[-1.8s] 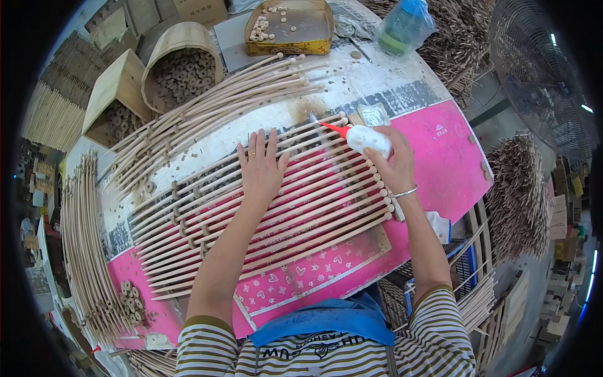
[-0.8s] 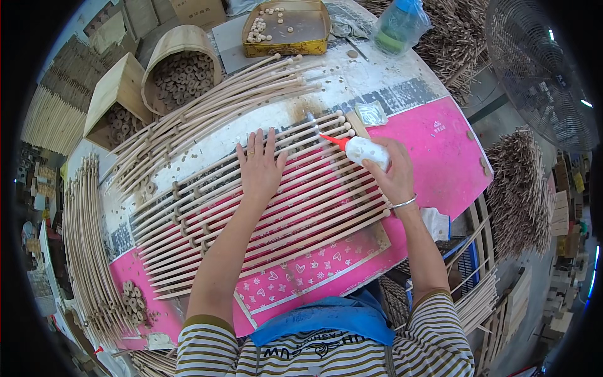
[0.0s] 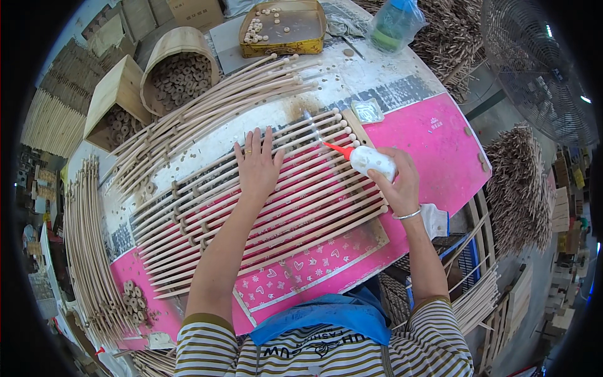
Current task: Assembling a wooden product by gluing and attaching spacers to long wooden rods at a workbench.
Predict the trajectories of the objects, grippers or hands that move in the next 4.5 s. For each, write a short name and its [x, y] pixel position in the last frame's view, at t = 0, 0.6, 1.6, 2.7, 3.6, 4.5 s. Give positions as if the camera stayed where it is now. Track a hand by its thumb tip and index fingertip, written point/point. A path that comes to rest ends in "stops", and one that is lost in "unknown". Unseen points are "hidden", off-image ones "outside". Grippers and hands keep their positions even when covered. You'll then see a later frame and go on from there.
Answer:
white glue bottle with red nozzle: [370, 162] [376, 172] [380, 187] [388, 203] [395, 215] [399, 228]
right hand: [373, 172]/[382, 152] [378, 182]/[387, 161] [379, 196]/[390, 177] [387, 213]/[398, 195] [392, 225]/[405, 207] [395, 238]/[407, 220]

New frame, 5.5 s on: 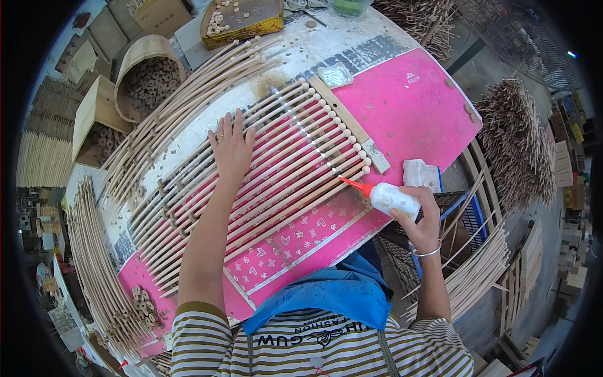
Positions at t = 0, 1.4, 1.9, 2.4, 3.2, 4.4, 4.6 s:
white glue bottle with red nozzle: [392, 200] [375, 107] stops
long wooden rod with ball tip: [264, 237] [264, 237] [264, 237] [264, 237] [256, 240] [270, 254] [269, 257]
small brown ring spacer: hidden hidden [206, 271] [206, 271] [200, 289] [281, 264] [306, 236]
right hand: [392, 212]/[403, 192] [375, 113]/[384, 101] [344, 159]/[339, 149] [328, 223]/[324, 216] [294, 265]/[287, 257] [281, 270]/[271, 259] [303, 239]/[294, 230]

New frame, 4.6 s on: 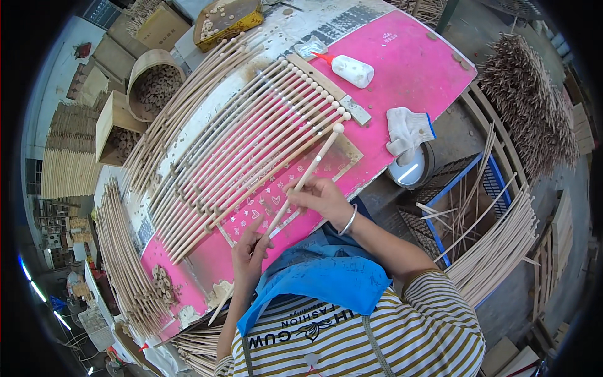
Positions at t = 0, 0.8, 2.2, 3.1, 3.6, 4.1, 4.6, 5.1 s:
long wooden rod with ball tip: [272, 226] [269, 223] [273, 206] [268, 202] stops
long wooden rod with ball tip: [254, 187] [254, 187] [254, 187] [277, 204] [277, 201] [270, 211] [270, 214] [269, 222]
small brown ring spacer: [293, 193] [311, 160] [334, 142] [333, 137] stops
small brown ring spacer: [207, 227] [207, 227] [207, 227] [206, 249] [226, 242] [265, 205] [279, 179] [300, 164]
left hand: [266, 238]/[260, 217] [259, 236]/[261, 226] [276, 206]/[276, 193] [249, 224]/[252, 207] [227, 249]/[223, 231] [257, 212]/[243, 181] [258, 217]/[253, 192] [258, 223]/[264, 210]
right hand: [289, 197]/[283, 191] [313, 165]/[308, 160] [335, 154]/[350, 158] [304, 166]/[297, 173] [309, 148]/[303, 158] [268, 192]/[262, 189] [279, 184]/[272, 176] [294, 165]/[292, 157]

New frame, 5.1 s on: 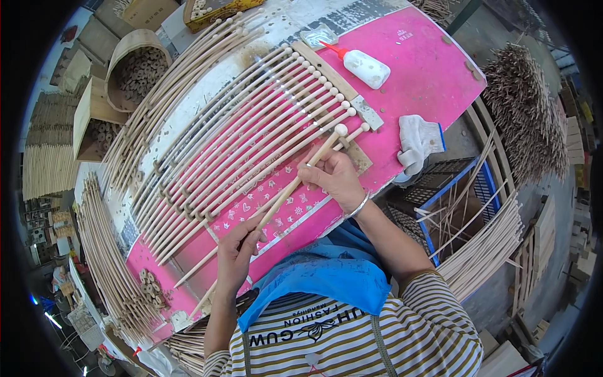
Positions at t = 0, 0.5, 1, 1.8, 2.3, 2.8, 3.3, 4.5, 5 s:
long wooden rod with ball tip: [263, 223] [260, 221] [257, 221] [262, 195] stops
long wooden rod with ball tip: [253, 183] [253, 183] [253, 183] [253, 183] [257, 182] [264, 204] [264, 204] [248, 223] [254, 218]
small brown ring spacer: [305, 170] [310, 164] [319, 164] [332, 135] stops
small brown ring spacer: [208, 217] [208, 217] [208, 217] [208, 217] [210, 218] [220, 227] [230, 236] [298, 164] [316, 161]
left hand: [256, 232]/[262, 217] [256, 230]/[260, 212] [260, 224]/[262, 207] [272, 188]/[278, 171] [258, 184]/[264, 165] [243, 227]/[241, 198] [235, 245]/[229, 235] [248, 232]/[246, 218] [253, 223]/[252, 210]
right hand: [298, 171]/[295, 161] [310, 173]/[301, 162] [319, 168]/[312, 162] [353, 151]/[352, 157] [356, 153]/[352, 155] [307, 153]/[293, 166] [303, 154]/[292, 166] [300, 168]/[293, 159] [314, 165]/[312, 158]

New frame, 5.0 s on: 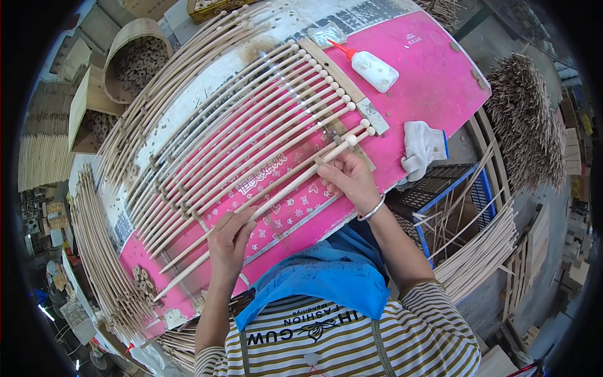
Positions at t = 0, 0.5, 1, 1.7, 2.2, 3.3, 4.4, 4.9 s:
long wooden rod with ball tip: [253, 218] [259, 190] stops
small brown ring spacer: [319, 163] [334, 132] stops
left hand: [252, 224]/[252, 210] [265, 192]/[268, 173] [268, 182]/[271, 163] [275, 208]/[280, 188] [271, 217]/[282, 198] [240, 194]/[241, 177] [268, 216]/[270, 199] [233, 187]/[236, 176]
right hand: [317, 167]/[315, 159] [357, 144]/[359, 142] [365, 157]/[364, 151] [369, 153]/[365, 149] [355, 158]/[354, 164] [355, 175]/[357, 168] [350, 161]/[347, 147] [359, 158]/[360, 146]

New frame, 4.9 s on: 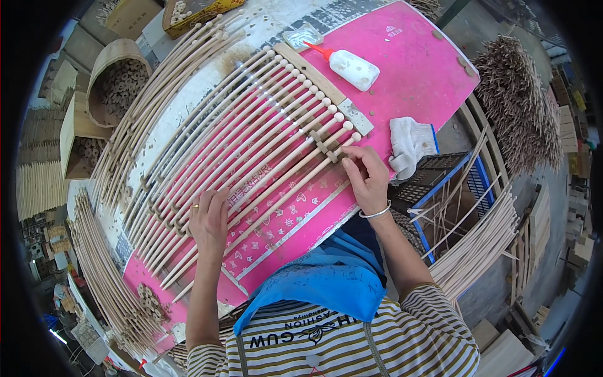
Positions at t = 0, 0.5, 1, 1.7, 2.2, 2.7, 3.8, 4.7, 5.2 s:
long wooden rod with ball tip: [238, 186] [261, 204] [263, 198] [247, 221] [242, 224] [243, 220] [245, 192] stops
small brown ring spacer: [188, 232] [194, 250] [216, 238] [280, 181] [296, 170] [307, 170] [307, 132] stops
left hand: [224, 201]/[225, 189] [237, 227]/[243, 208] [215, 250]/[212, 241] [241, 237]/[237, 225] [234, 235]/[234, 219] [237, 230]/[236, 214] [246, 189]/[246, 171] [244, 190]/[250, 172] [240, 190]/[242, 172]
right hand: [345, 160]/[346, 149] [290, 179]/[280, 181] [301, 158]/[293, 171] [281, 190]/[272, 176] [295, 176]/[289, 165] [304, 173]/[302, 167] [356, 156]/[354, 154] [313, 132]/[307, 121] [319, 127]/[314, 120]

